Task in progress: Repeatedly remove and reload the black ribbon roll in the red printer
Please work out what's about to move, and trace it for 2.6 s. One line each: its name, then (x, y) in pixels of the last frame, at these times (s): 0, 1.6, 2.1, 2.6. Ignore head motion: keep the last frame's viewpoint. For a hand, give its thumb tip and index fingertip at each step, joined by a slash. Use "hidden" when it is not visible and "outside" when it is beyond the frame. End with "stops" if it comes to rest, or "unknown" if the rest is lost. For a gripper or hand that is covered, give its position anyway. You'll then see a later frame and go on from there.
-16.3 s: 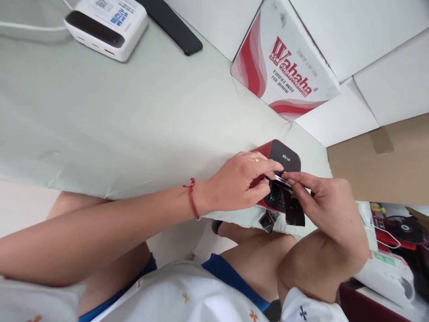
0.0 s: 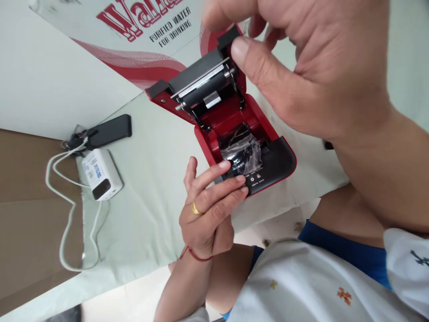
red and black printer with hinged lid: (240, 143) (234, 143) (233, 142) (231, 145)
black ribbon roll: (238, 148) (247, 176) (247, 176) (247, 159)
left hand: (231, 200)/(247, 193) (230, 178)/(213, 159) (220, 176)/(171, 124) (224, 181)/(192, 132)

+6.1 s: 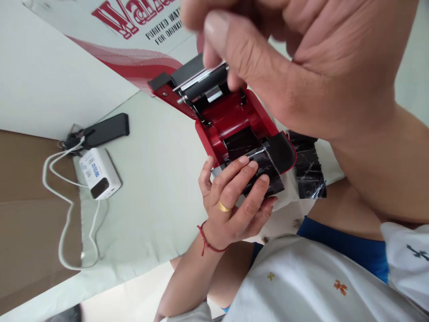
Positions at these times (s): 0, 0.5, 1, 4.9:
red and black printer with hinged lid: (240, 139) (236, 138) (234, 137) (231, 141)
black ribbon roll: (307, 161) (307, 161) (307, 161) (282, 134)
black ribbon roll: (247, 152) (257, 167) (260, 176) (260, 176)
left hand: (272, 199)/(274, 187) (273, 211)/(274, 190) (199, 182)/(204, 151) (217, 170)/(206, 149)

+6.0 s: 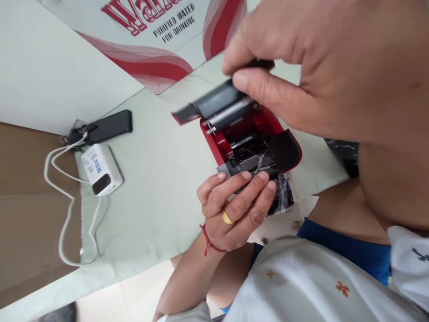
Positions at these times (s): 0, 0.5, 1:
black ribbon roll: (251, 152) (248, 167) (243, 156)
left hand: (262, 202)/(285, 202) (227, 188)/(220, 162) (225, 171)/(210, 146)

